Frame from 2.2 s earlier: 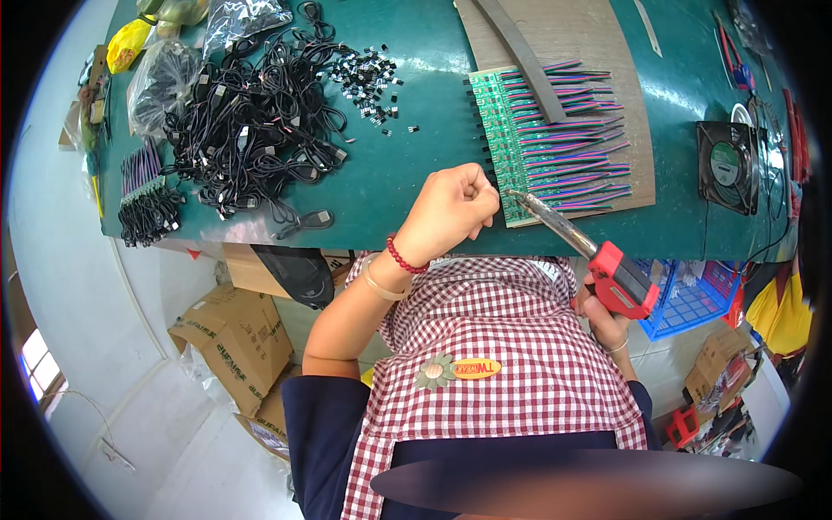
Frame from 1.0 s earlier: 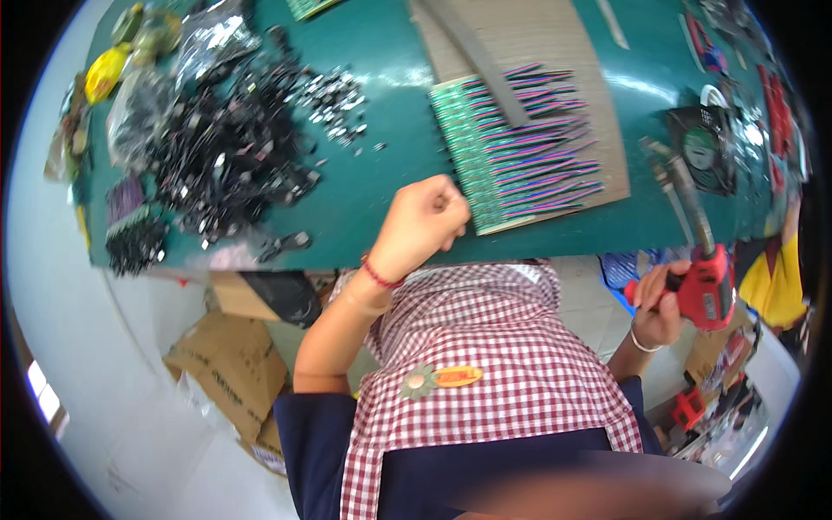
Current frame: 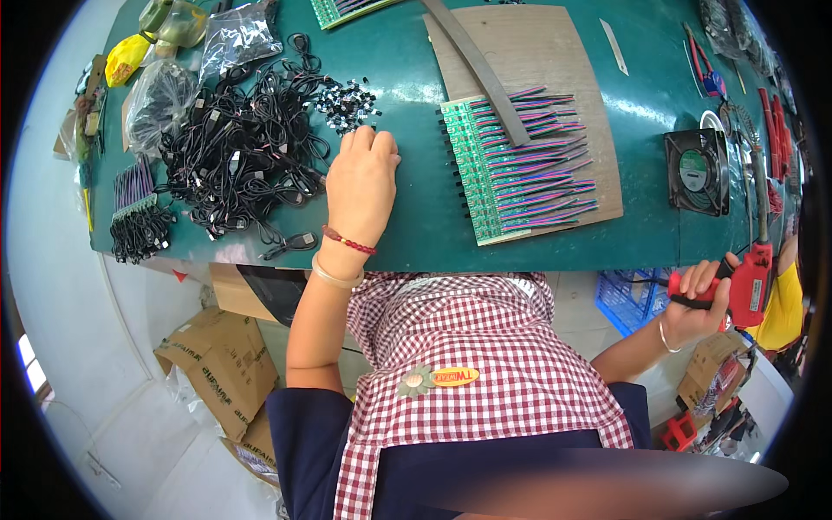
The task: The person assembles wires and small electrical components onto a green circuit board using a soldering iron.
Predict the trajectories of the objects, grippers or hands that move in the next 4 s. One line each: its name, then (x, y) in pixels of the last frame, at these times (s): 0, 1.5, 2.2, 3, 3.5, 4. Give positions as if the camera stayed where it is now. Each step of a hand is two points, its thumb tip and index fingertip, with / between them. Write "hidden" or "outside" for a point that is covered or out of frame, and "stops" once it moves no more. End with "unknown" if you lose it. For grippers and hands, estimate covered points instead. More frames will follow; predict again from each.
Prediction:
red soldering gun: (755, 264) (599, 255) (581, 281) (580, 286) stops
left hand: (392, 157)/(385, 154) (466, 230)/(462, 234) (469, 227)/(464, 234) stops
right hand: (727, 282)/(728, 249) (572, 295)/(571, 260) (562, 316)/(560, 291) (557, 322)/(558, 311) (564, 321)/(563, 293) (560, 324)/(559, 310)

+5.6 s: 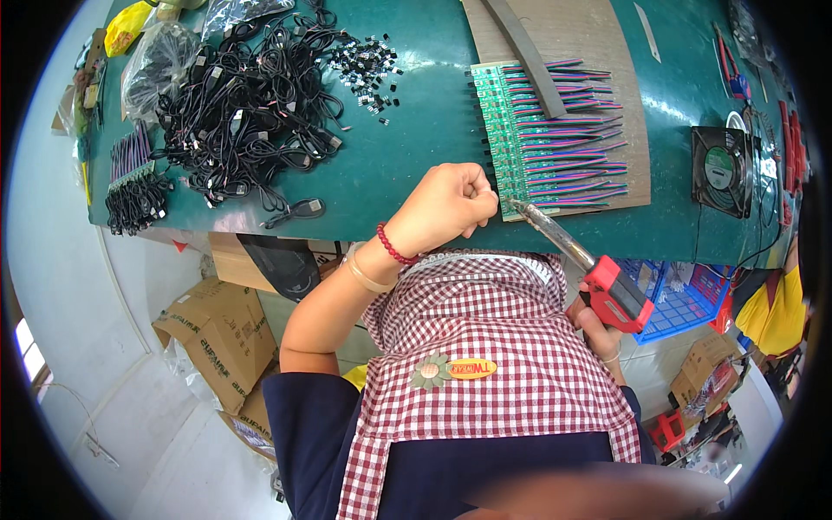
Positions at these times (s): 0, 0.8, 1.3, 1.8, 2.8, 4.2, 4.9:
red soldering gun: (603, 276) (620, 273) (639, 264) (630, 219) (577, 225) (596, 279) (603, 284)
tiny black electronic component: hidden hidden (376, 99) (492, 243) (520, 266) (498, 209) (500, 210)
right hand: (580, 314)/(578, 303) (593, 312)/(592, 276) (608, 300)/(609, 268) (591, 273)/(592, 231) (526, 266)/(535, 253) (571, 314)/(576, 286) (577, 317)/(577, 306)

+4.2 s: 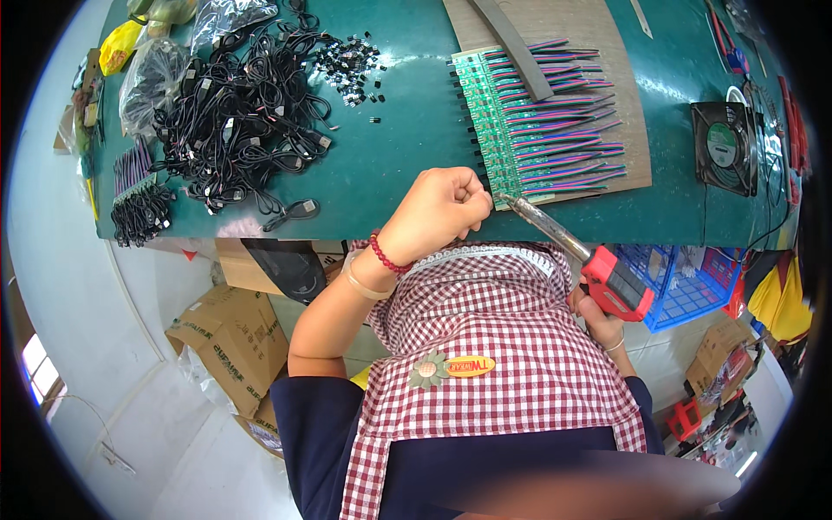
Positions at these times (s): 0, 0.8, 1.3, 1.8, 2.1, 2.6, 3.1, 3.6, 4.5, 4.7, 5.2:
red soldering gun: (601, 266) (608, 272) (602, 269) (607, 269) (602, 269) (608, 270) (666, 228) (669, 185) (676, 161) (668, 162) (568, 136)
bundled black USB cable: (290, 213) (290, 213) (290, 213) (290, 213) (290, 213) (290, 213) (290, 213) (290, 213) (373, 192) (392, 161) (437, 197)
bundled black USB cable: hidden hidden hidden hidden hidden hidden hidden (307, 108) (391, 141) stops
right hand: (577, 304)/(580, 274) (583, 306)/(582, 296) (577, 306)/(582, 275) (583, 305)/(582, 302) (579, 304)/(583, 277) (584, 303)/(581, 304) (640, 271)/(632, 234) (646, 234)/(635, 198) (648, 217)/(632, 177) (642, 226)/(626, 180) (510, 216)/(536, 161)

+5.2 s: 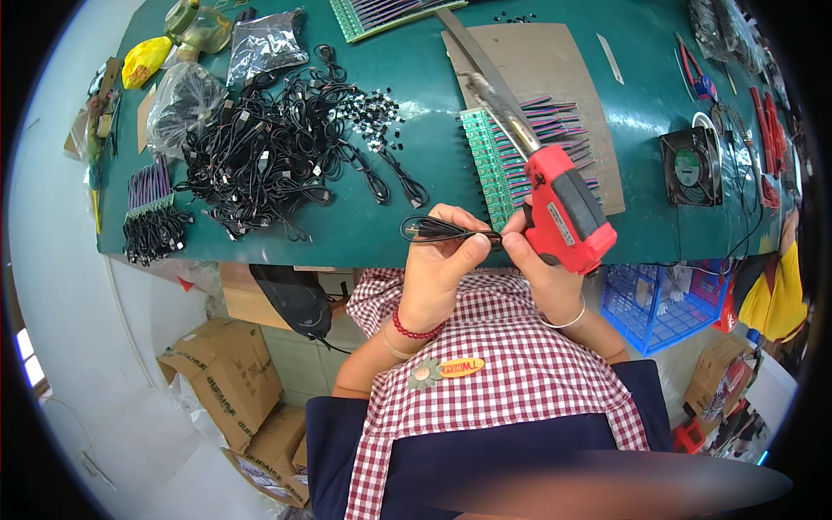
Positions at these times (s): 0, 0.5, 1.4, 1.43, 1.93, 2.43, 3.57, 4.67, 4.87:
red soldering gun: (550, 175) (548, 164) (514, 171) (516, 169) (564, 130) (550, 139) (571, 177) (572, 188) (570, 188)
bundled black USB cable: (445, 231) (485, 249) (466, 236) (468, 233) (471, 218) (477, 224) (451, 127) (454, 122) (458, 121)
left hand: (484, 240)/(471, 222) (503, 252)/(497, 241) (496, 234)/(494, 236) (496, 234)/(495, 235) (501, 209)/(501, 207) (499, 210)/(499, 203) (460, 123)/(454, 121) stops
right hand: (507, 241)/(526, 197) (517, 234)/(522, 223) (519, 242)/(535, 188) (519, 242)/(535, 188) (536, 191)/(536, 178) (524, 207)/(533, 170) (562, 221)/(560, 208) (561, 232)/(562, 213) (559, 234)/(562, 219)

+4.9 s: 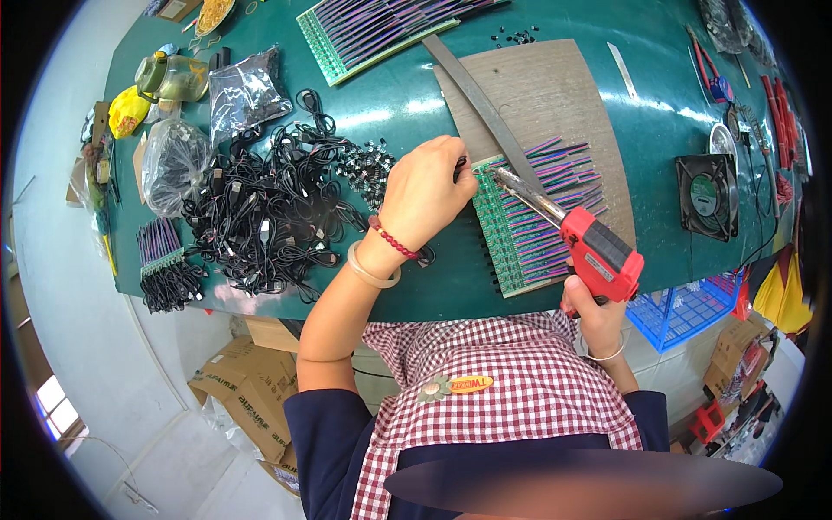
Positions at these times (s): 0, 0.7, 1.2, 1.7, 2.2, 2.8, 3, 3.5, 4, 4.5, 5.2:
red soldering gun: (581, 230) (585, 231) (596, 230) (611, 221) (544, 187) (559, 172) (568, 178) (565, 193) (552, 196) (586, 181) (621, 180)
bundled black USB cable: (460, 166) (466, 165) (457, 177) (430, 198) stops
bundled black USB cable: (425, 256) (425, 256) (402, 238) (383, 223) (487, 275) (495, 281) (495, 280) (484, 277) (484, 281) (483, 276) (462, 213)
left hand: (463, 169)/(456, 165) (465, 168)/(459, 164) (451, 174)/(447, 164) (388, 224)/(372, 211) (488, 272)/(501, 280) (517, 279)/(507, 269) (512, 272)/(501, 264) (509, 274)/(503, 275) (510, 276)/(501, 273) (502, 270)/(496, 270) (471, 199)/(469, 196)
right hand: (569, 280)/(573, 262) (568, 281)/(572, 275) (580, 277)/(583, 252) (592, 270)/(594, 244) (525, 267)/(529, 237) (545, 260)/(546, 212) (539, 263)/(544, 232) (534, 272)/(537, 254) (529, 275)/(535, 254) (544, 258)/(556, 220) (592, 251)/(593, 211)

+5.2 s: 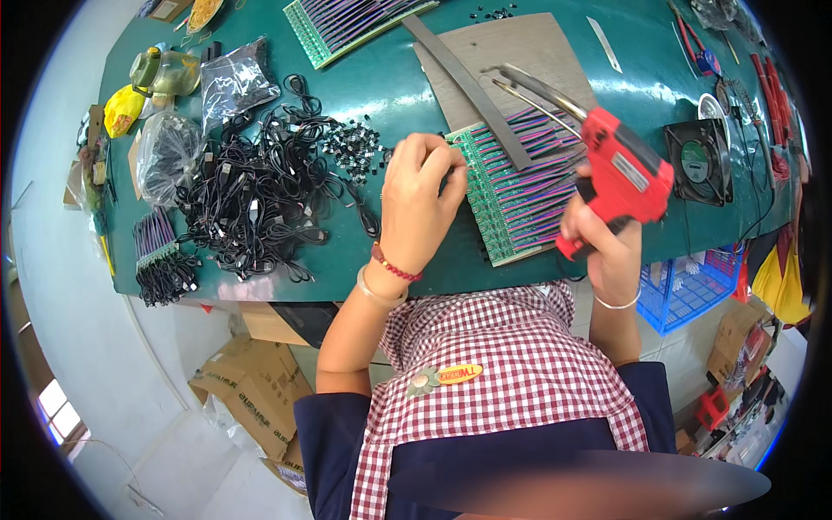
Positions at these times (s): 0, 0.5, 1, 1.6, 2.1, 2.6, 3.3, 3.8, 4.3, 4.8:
red soldering gun: (605, 138) (580, 193) (574, 199) (587, 198) (578, 205) (572, 214) (574, 214) (596, 208) (623, 187) (533, 138)
bundled black USB cable: (446, 179) hidden hidden hidden hidden hidden hidden (417, 168) stops
bundled black USB cable: (365, 214) (365, 214) (365, 214) (365, 214) (365, 214) (365, 214) (365, 214) (365, 214) (357, 196) (462, 247)
left hand: (455, 167)/(453, 163) (447, 154)/(446, 149) (448, 151)/(446, 146) unknown
right hand: (580, 210)/(579, 172) (571, 239)/(568, 219) (567, 246)/(567, 229) (572, 246)/(572, 222) (569, 251)/(567, 232) (563, 260)/(563, 245) (564, 260)/(565, 239) (576, 253)/(577, 233) (598, 244)/(593, 212) (512, 228)/(515, 190)

